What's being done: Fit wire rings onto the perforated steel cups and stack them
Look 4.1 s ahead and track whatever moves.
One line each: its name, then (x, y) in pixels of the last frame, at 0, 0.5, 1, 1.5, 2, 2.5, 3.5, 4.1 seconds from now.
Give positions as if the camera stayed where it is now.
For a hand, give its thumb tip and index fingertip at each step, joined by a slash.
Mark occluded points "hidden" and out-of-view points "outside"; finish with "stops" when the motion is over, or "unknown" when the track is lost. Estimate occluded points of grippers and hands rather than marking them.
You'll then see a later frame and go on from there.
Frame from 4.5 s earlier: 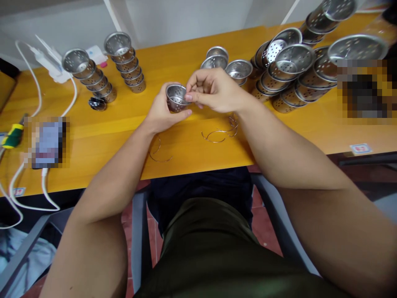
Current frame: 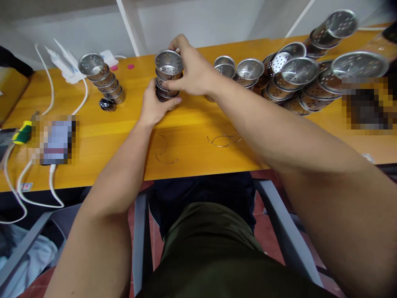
perforated steel cup: (169, 65) (185, 52) (213, 76) (205, 84) (194, 94) (205, 84) hidden hidden
perforated steel cup: (167, 81) (176, 66) (198, 83) (190, 91) (181, 100) (180, 95) (190, 93) (198, 94)
perforated steel cup: (166, 90) (171, 78) (191, 90) (185, 96) (178, 106) (177, 106) (180, 106) (186, 103)
short stack of perforated steel cups: (165, 98) (165, 91) (149, 87) (151, 83) stops
left hand: (180, 101)/(165, 87) (180, 99)/(168, 71) (159, 86)/(136, 80) (193, 109)/(180, 72) (198, 119)/(190, 88) (194, 114)/(185, 89) (195, 121)/(182, 69) (200, 118)/(193, 76)
right hand: (152, 95)/(164, 61) (174, 84)/(178, 42) (193, 106)/(205, 55) (186, 110)/(196, 64) (182, 116)/(187, 82) (194, 107)/(196, 68) (181, 114)/(185, 79) (186, 111)/(188, 81)

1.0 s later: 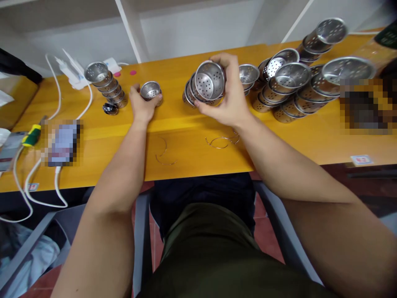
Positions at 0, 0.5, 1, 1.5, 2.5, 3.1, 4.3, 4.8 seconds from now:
perforated steel cup: (209, 81) (203, 89) (192, 98) (203, 88) hidden hidden (199, 111) (199, 111)
perforated steel cup: (195, 88) (189, 95) (181, 104) (180, 99) (189, 97) (196, 98) (220, 97) (219, 116)
perforated steel cup: (189, 94) (184, 100) (177, 110) (176, 109) (179, 109) (185, 106) (174, 94) (175, 95)
left hand: (159, 90)/(138, 84) (192, 112)/(179, 78) (197, 121)/(189, 92) (193, 117)/(184, 93) (194, 123)/(181, 75) (199, 121)/(191, 82) (183, 112)/(163, 68) unknown
right hand: (191, 109)/(202, 62) (185, 113)/(194, 70) (181, 119)/(186, 86) (192, 110)/(194, 73) (180, 117)/(184, 84) (185, 114)/(187, 86) (214, 114)/(208, 91) (215, 129)/(221, 119)

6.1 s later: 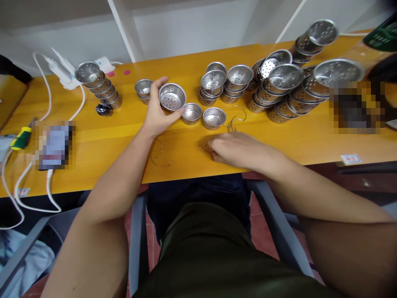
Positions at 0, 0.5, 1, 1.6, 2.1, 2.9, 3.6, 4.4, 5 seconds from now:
perforated steel cup: (172, 98) (173, 98) (174, 97) (181, 105) (180, 104) (187, 105) (180, 103) (178, 100) (176, 97)
thin wire ring: (208, 147) (207, 145) (216, 61) (203, 79) (204, 83) (192, 96) (186, 105) (184, 103) (183, 95)
left hand: (180, 121)/(162, 80) (183, 118)/(167, 86) (183, 119)/(168, 86) (189, 131)/(180, 92) (188, 128)/(178, 90) (193, 129)/(186, 92) (190, 122)/(184, 97) (191, 119)/(180, 90) (188, 120)/(173, 83)
right hand: (216, 150)/(216, 155) (213, 153)/(208, 152) (213, 57)/(215, 62) (194, 80)/(197, 80) (197, 76)/(197, 83) (188, 100)/(186, 92) (180, 107)/(189, 102) (188, 110)/(191, 103) (189, 101)/(185, 96)

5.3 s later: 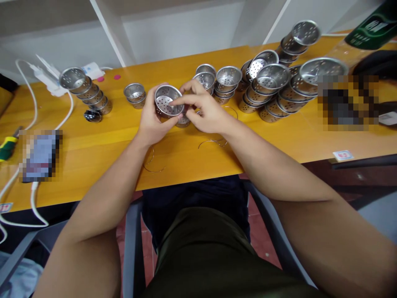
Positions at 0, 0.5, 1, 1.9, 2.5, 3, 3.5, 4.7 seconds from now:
perforated steel cup: (184, 121) (184, 121) (184, 121) (184, 121) (184, 121) (184, 121) (184, 121) (167, 108)
perforated steel cup: (168, 101) (168, 103) (168, 104) (168, 105) (168, 103) outside (206, 62) (208, 63)
left hand: (180, 124)/(165, 86) (180, 125)/(167, 91) (180, 124)/(166, 90) (179, 126)/(166, 92) (178, 125)/(164, 89) (179, 120)/(164, 88) (176, 117)/(166, 93) (175, 123)/(166, 99)
right hand: (181, 114)/(169, 107) (179, 118)/(171, 112) (175, 119)/(174, 106) (178, 123)/(171, 106) (171, 123)/(169, 108) (203, 31)/outside (201, 70)/(214, 59) (221, 84)/(216, 89)

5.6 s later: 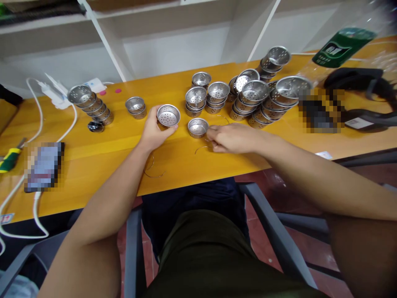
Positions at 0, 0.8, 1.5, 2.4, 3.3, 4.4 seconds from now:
thin wire ring: (211, 137) (196, 92) (187, 101) (181, 108) (177, 107) (179, 114)
left hand: (179, 127)/(165, 107) (174, 125)/(166, 105) (180, 138)/(172, 107) (180, 138)/(174, 109) (179, 134)/(169, 107) (184, 141)/(174, 109)
right hand: (216, 144)/(216, 143) (179, 95)/(181, 84) (183, 99)/(184, 99) (178, 111)/(180, 109) (173, 107)/(179, 105) (174, 114)/(176, 108)

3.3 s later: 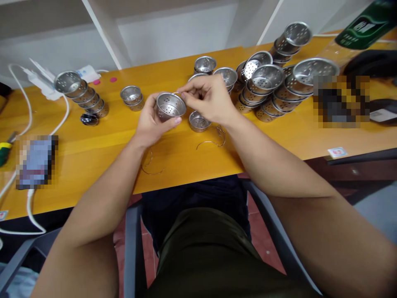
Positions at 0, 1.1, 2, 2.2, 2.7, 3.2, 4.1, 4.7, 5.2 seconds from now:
perforated steel cup: (171, 108) (173, 110) (167, 110) (167, 109) (166, 108) (166, 107) (167, 107) (208, 54) (207, 55)
thin wire ring: (176, 97) (178, 105) (171, 110) (170, 109) (169, 110) (168, 109) hidden hidden hidden
left hand: (179, 128)/(167, 98) (183, 136)/(173, 101) (180, 130)/(169, 100) (179, 128)/(168, 99) (179, 128)/(167, 98) (178, 130)/(165, 96) (175, 127)/(162, 93) (173, 117)/(160, 93) (180, 123)/(172, 100)
right hand: (172, 98)/(178, 95) (173, 106)/(175, 99) (170, 114)/(178, 108) (168, 113)/(177, 108) (164, 116)/(177, 110) (167, 110)/(174, 102) (165, 123)/(160, 87) (202, 66)/(214, 51) (210, 51)/(210, 30)

